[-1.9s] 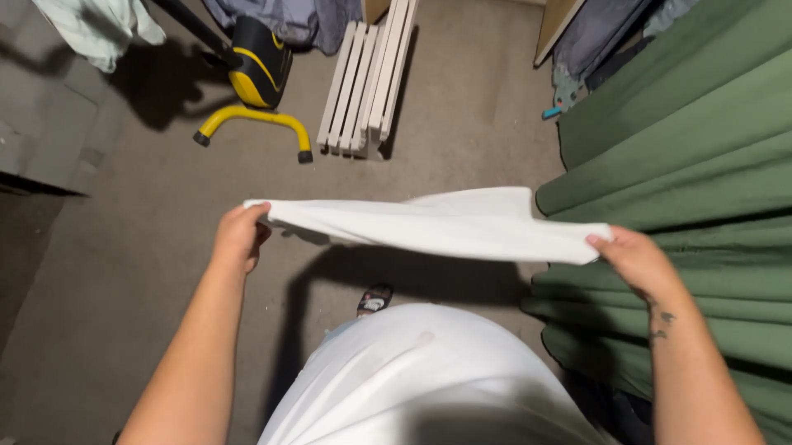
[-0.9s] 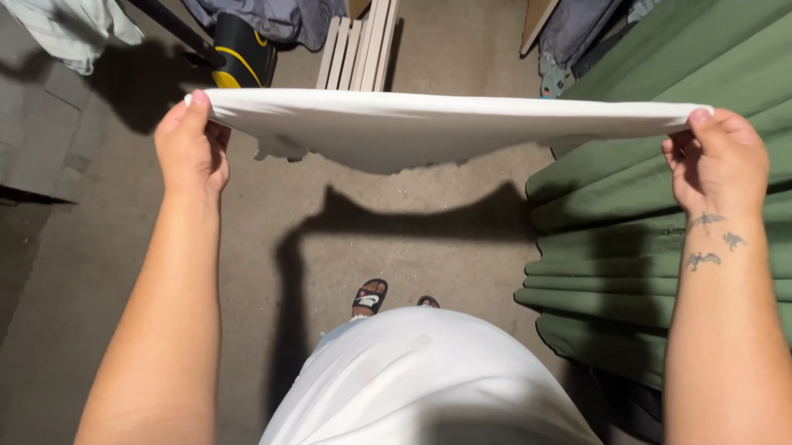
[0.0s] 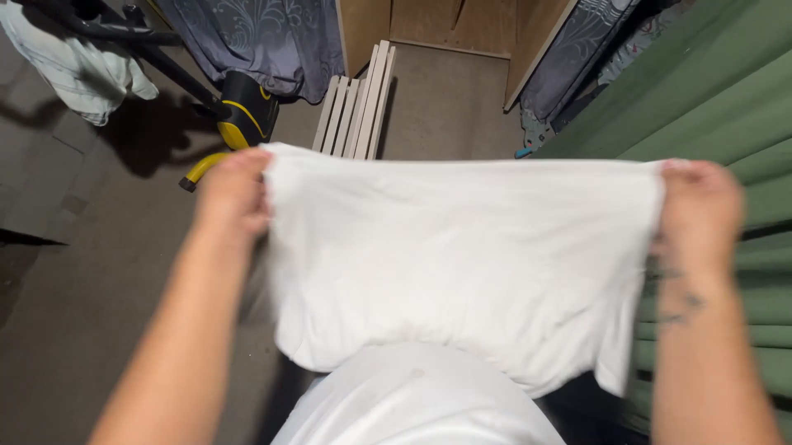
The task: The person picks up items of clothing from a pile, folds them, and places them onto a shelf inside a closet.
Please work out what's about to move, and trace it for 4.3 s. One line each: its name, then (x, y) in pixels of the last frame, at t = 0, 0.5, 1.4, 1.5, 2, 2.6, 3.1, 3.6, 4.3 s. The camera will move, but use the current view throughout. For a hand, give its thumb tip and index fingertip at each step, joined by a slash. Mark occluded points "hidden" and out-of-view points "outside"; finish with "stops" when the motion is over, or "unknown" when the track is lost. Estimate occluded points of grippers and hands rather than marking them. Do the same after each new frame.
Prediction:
white shirt: (458, 260) (426, 232) (407, 238) (399, 245) (365, 282) (436, 243) (527, 224) (519, 97) outside
left hand: (269, 159)/(271, 154) (436, 242)/(435, 236) (389, 229)/(405, 230) (380, 230)/(398, 231) (342, 217)/(353, 219) (331, 212)/(347, 204) (413, 181)/(429, 176) (429, 57)/(439, 51) outside
right hand: (653, 171)/(659, 170) (451, 249)/(445, 248) (449, 251)/(436, 221) (437, 254)/(421, 224) (417, 302)/(403, 271) (550, 221)/(557, 226) (650, 185)/(632, 194) (602, 97)/(603, 92) outside

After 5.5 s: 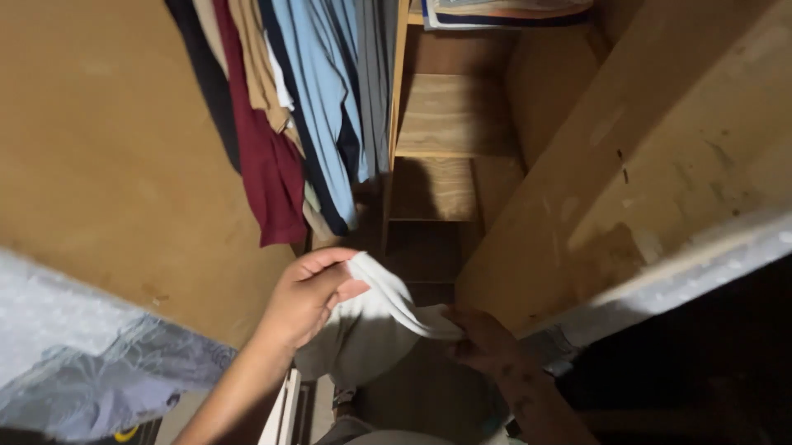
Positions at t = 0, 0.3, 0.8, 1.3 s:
white shirt: (377, 315) (398, 268) (450, 162) (468, 100)
left hand: (350, 267)/(359, 257) (326, 254)/(333, 250) (411, 107)/(409, 106) (433, 123)/(436, 118)
right hand: (445, 310)/(447, 313) (456, 290)/(465, 294) (529, 109)/(533, 111) (513, 141)/(517, 140)

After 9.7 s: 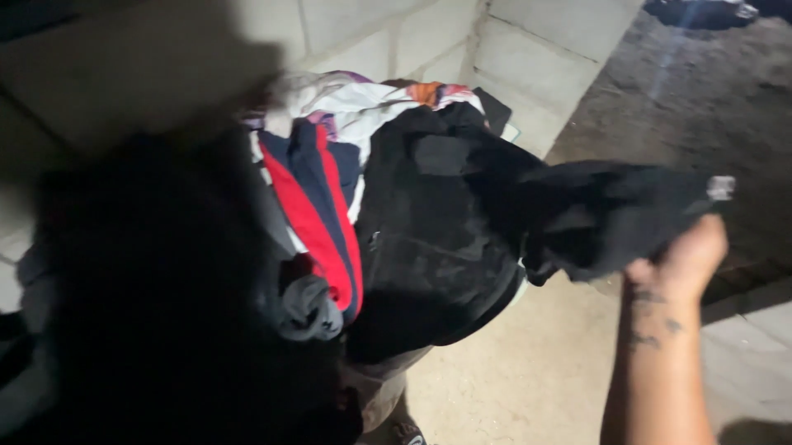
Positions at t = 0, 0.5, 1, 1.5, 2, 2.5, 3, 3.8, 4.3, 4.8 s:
black long-sleeved garment: (606, 216) (787, 376) outside outside outside outside outside outside outside outside
right hand: (685, 199)/(676, 199) outside outside outside unknown

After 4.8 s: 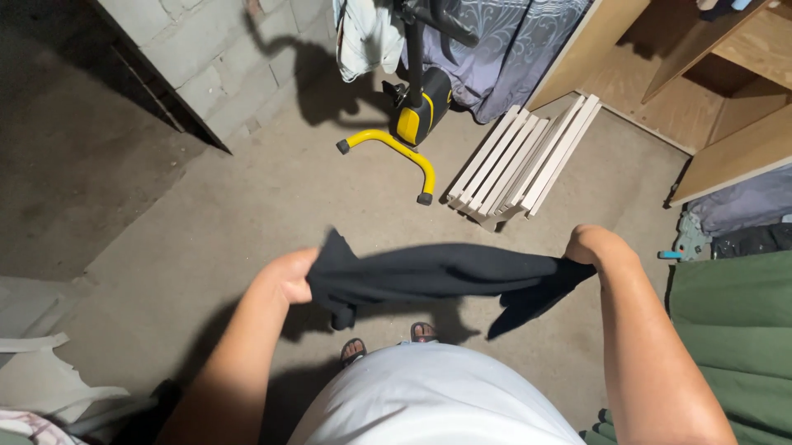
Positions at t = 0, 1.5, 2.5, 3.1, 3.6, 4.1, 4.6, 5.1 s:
black long-sleeved garment: (439, 272) (432, 273) (332, 234) (357, 324) (432, 312) (688, 312) outside outside
left hand: (344, 271)/(351, 279) (263, 239)/(270, 231) (155, 198)/(147, 178) (410, 269)/(412, 268) (439, 274)/(494, 241) (654, 291)/(650, 256) (787, 306)/(750, 303) outside
right hand: (563, 262)/(575, 253) (571, 214)/(569, 217) (470, 319)/(490, 318) (405, 309)/(391, 290) (452, 288)/(466, 276) (746, 302)/(748, 308) outside outside

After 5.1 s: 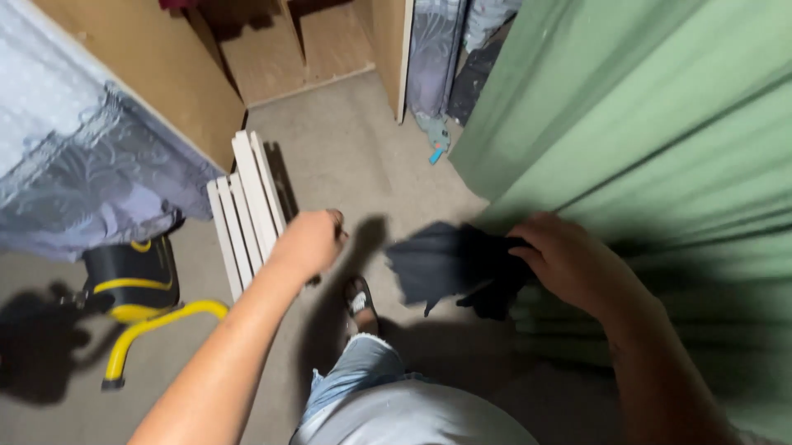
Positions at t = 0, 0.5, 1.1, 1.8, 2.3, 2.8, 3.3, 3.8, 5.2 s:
black long-sleeved garment: (458, 266) (377, 94) outside outside outside outside outside outside hidden
left hand: (341, 235)/(334, 239) (354, 128)/(381, 108) outside outside outside outside outside outside (301, 147)/(241, 149)
right hand: (513, 254)/(510, 239) (392, 32)/(384, 37) outside outside outside outside outside outside outside

